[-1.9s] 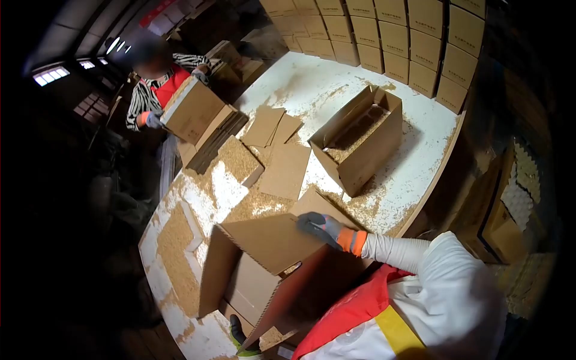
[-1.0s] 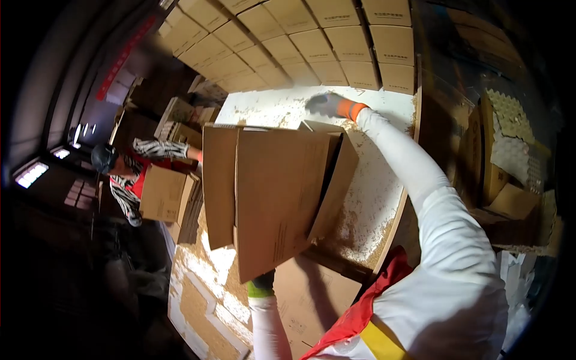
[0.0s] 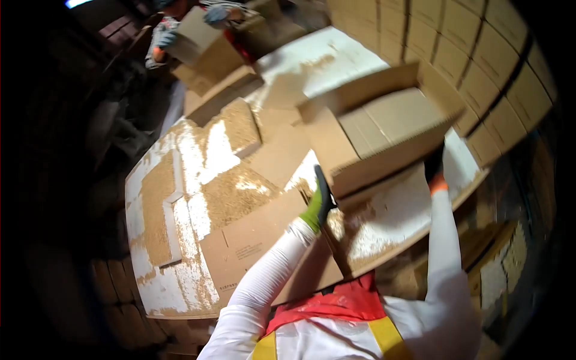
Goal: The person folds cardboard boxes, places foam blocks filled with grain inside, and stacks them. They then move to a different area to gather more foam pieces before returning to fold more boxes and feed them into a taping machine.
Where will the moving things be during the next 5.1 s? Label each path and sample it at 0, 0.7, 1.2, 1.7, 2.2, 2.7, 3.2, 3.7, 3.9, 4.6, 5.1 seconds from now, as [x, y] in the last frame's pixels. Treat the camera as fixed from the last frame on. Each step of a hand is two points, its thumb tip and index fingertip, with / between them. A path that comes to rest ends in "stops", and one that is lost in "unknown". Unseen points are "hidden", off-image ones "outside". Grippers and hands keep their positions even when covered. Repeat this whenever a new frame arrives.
open cardboard box: [378, 133] [366, 134] stops
printed cardboard box: [265, 252] [280, 245] [249, 258] [206, 262] [202, 250] [199, 265] [208, 271] [206, 262] [205, 264] [210, 268] [194, 274]
left hand: [319, 171]/[332, 175] [222, 302]/[220, 296] [203, 313]/[184, 303] [132, 294]/[133, 288] [145, 297]/[134, 289] [153, 320]/[145, 316] [144, 303]/[141, 299] [121, 285]/[133, 280] [147, 297]/[138, 285] [135, 306]/[123, 291] [129, 308]/[135, 297]
right hand: [438, 141]/[436, 131] [312, 246]/[312, 232] [274, 284]/[289, 262] [177, 279]/[175, 260] [153, 249]/[157, 226] [145, 269]/[143, 251] [138, 275]/[127, 259] [169, 303]/[173, 284] [143, 290]/[125, 272] [147, 301]/[194, 298] [201, 316]/[191, 288]

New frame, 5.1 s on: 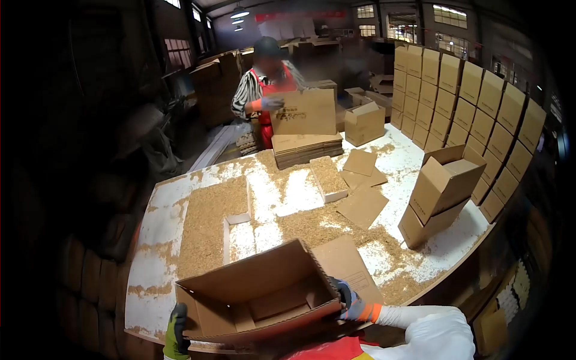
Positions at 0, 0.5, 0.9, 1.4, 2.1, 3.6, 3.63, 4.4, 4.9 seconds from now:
printed cardboard box: [256, 297] [272, 299] [252, 302] [256, 303] [255, 304] [272, 311] [272, 312] [274, 303] [274, 303]
grain-filled foam tray: [212, 245] [212, 245] [226, 257] [221, 301] [215, 311] [276, 299] [276, 297] [276, 309] [275, 309]
left hand: [178, 310]/[190, 298] [225, 314]/[205, 294] [210, 302]/[203, 291] [210, 302]/[203, 290] [214, 308]/[200, 293] [219, 314]/[214, 303] [219, 314]/[214, 302] [192, 278]/[182, 281] [180, 262]/[182, 275]
right hand: [330, 317]/[328, 282] [251, 237]/[252, 227] [219, 227]/[225, 221] [220, 272]/[221, 264] [206, 277]/[212, 266] [302, 269]/[334, 261] [305, 266]/[334, 258] [276, 322]/[261, 302] [270, 323]/[264, 303]

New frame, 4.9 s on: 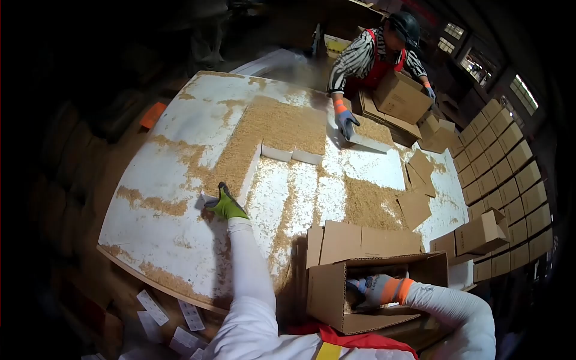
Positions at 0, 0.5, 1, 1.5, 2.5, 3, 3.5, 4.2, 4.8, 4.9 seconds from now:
printed cardboard box: [378, 292] [378, 292] [378, 292] [359, 311] [381, 283] [405, 283] [415, 278] [444, 294] stops
grain-filled foam tray: [232, 175] [286, 207] [426, 282] [415, 283] [386, 281] [404, 286] stops
cardboard divider sheet: [414, 209] [414, 209] [414, 209] [414, 209] [414, 209] [427, 208] [410, 196] [382, 234] [387, 241] [386, 242]
left hand: [221, 184]/[210, 200] [220, 232]/[232, 210] [402, 292]/[391, 257] [339, 257]/[341, 245] [370, 251]/[360, 243] [405, 256]/[381, 249] [413, 254]/[392, 246] [421, 268]/[427, 254] [405, 273]/[410, 267] [409, 275]/[413, 271]
right hand: [355, 310]/[345, 282] [411, 302]/[396, 289] [480, 266]/[476, 249] [478, 274]/[472, 262] [434, 272]/[436, 259] [438, 213]/[446, 202] [426, 208]/[428, 204] [462, 252]/[467, 242] [455, 259]/[461, 244] [454, 261]/[460, 252]

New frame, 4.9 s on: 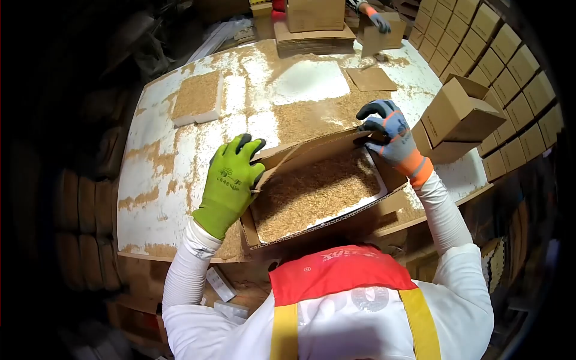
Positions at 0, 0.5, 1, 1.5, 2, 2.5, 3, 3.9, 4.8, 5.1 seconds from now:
open cardboard box: [461, 111] [461, 111] [461, 111] [461, 111] [461, 111] [461, 111] [461, 111] [469, 132] [474, 103] [473, 104]
open cardboard box: [438, 148] [438, 148] [438, 148] [438, 148] [438, 148] [438, 148] [438, 148] [446, 154] [458, 122] [456, 123]
printed cardboard box: [320, 198] [320, 198] [320, 198] [308, 197] [320, 204] [487, 64] [518, 95] [497, 93] [503, 81] [495, 81]
grain-filled foam tray: [317, 193] [317, 193] hidden hidden hidden hidden hidden [467, 78] hidden hidden
cardboard divider sheet: [311, 151] [318, 170] [320, 221] [304, 201] [285, 198] [479, 45] [485, 62] [460, 67] hidden hidden
left hand: [260, 176]/[259, 169] [265, 194]/[272, 187] [286, 261]/[287, 251] [263, 233]/[261, 212] [235, 218]/[251, 213] [446, 81]/[448, 79] [480, 123]/[482, 103] [453, 159]/[455, 132] [462, 130]/[455, 128] [349, 175]/[342, 164]
right hand: [361, 146]/[361, 131] [374, 160]/[375, 154] [381, 220]/[369, 217] [359, 202]/[334, 192] [372, 174]/[369, 162] [508, 68]/[500, 60] [510, 93]/[505, 92] [489, 146]/[486, 141] [450, 173]/[446, 171] [417, 175]/[412, 171]

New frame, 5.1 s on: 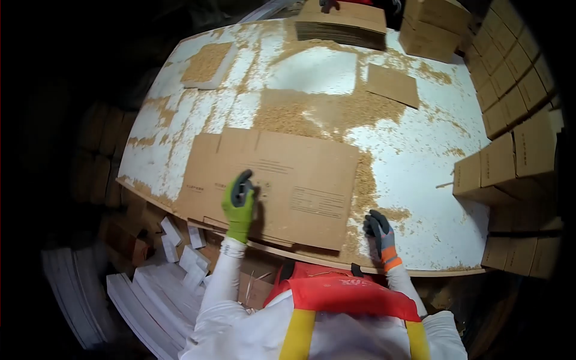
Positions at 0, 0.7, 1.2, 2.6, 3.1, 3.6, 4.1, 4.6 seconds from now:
bundle of flattened cardboard boxes: [275, 189] [241, 157] [232, 161] [260, 214] [274, 225] [263, 264] [231, 334] [236, 312]
left hand: [250, 187]/[247, 174] [181, 177]/[189, 175] [192, 170]/[193, 159] [221, 221]/[222, 221] [233, 235]/[229, 235] [240, 312]/[231, 308] [275, 352]/[275, 341] [276, 323]/[275, 315]
right hand: [372, 220]/[371, 212] [275, 201]/[301, 179] [283, 200]/[307, 165] [354, 181]/[346, 184] [372, 182]/[362, 184] [346, 148]/[336, 152] [209, 297]/[203, 284] [219, 305]/[216, 302]

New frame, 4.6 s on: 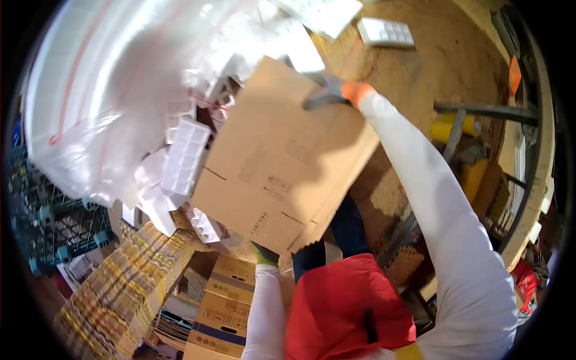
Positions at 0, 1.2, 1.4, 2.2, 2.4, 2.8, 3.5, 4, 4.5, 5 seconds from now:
bundle of flattened cardboard boxes: [284, 157] [478, 293] hidden hidden hidden hidden hidden hidden hidden hidden
flattened cardboard box: hidden [462, 302] [467, 311] outside [444, 354] hidden outside outside [450, 351] outside
left hand: [251, 230]/[263, 217] [497, 264]/[504, 243] [499, 304]/[517, 286] [494, 323]/[496, 318] [518, 293]/[518, 290] [551, 204]/[551, 201] [519, 297]/[523, 293] [478, 336]/[484, 326] [482, 332]/[486, 320] [513, 288]/[516, 281]
right hand: [305, 106]/[298, 82] [467, 323]/[475, 317] [468, 325]/[473, 318] outside outside unknown

